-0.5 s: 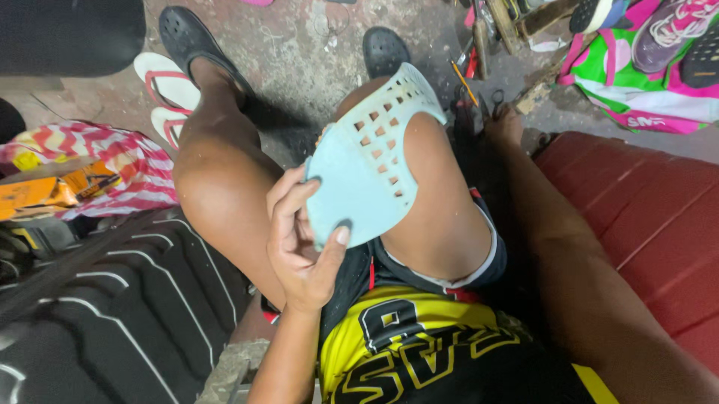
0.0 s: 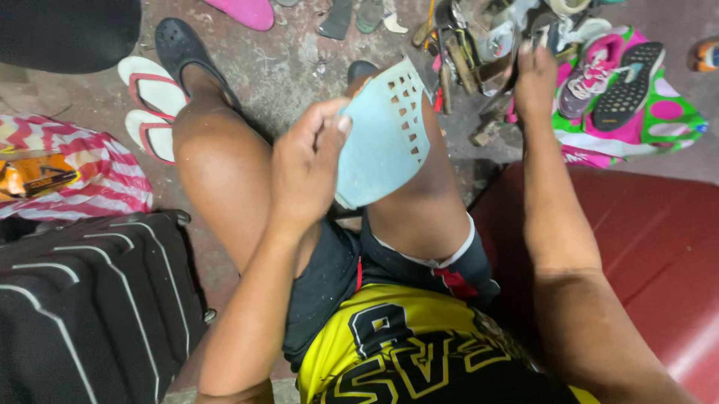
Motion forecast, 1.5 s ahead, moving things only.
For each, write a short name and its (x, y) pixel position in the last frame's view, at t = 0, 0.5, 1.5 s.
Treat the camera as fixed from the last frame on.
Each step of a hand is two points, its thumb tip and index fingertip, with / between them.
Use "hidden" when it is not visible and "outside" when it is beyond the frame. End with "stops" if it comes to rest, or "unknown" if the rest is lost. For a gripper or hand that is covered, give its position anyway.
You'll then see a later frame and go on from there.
light blue perforated rubber piece: (380, 137) (375, 141) (367, 147)
metal scissors: (532, 36) (421, 84) (407, 94)
left hand: (346, 123)/(348, 108) (366, 89)/(356, 96) (381, 88)/(358, 89)
right hand: (520, 38)/(512, 52) (414, 96)/(459, 93) (415, 111)/(441, 101)

